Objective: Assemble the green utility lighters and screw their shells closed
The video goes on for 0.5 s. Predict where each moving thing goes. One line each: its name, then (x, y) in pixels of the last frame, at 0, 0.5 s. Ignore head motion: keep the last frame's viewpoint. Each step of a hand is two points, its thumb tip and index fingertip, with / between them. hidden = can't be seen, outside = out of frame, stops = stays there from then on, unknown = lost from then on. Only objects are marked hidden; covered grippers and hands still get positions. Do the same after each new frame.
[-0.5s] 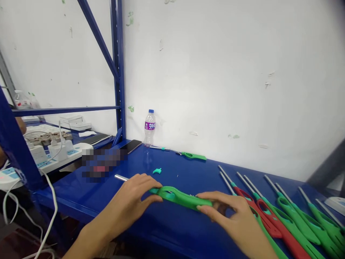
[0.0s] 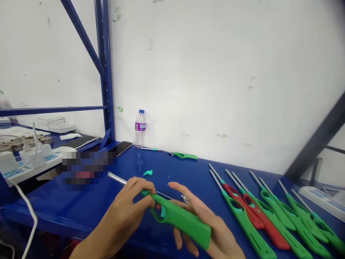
green utility lighter: (164, 210) (221, 196)
left hand: (143, 194)/(150, 211) (140, 184)/(151, 182)
right hand: (190, 203)/(168, 184) (208, 188)/(206, 175)

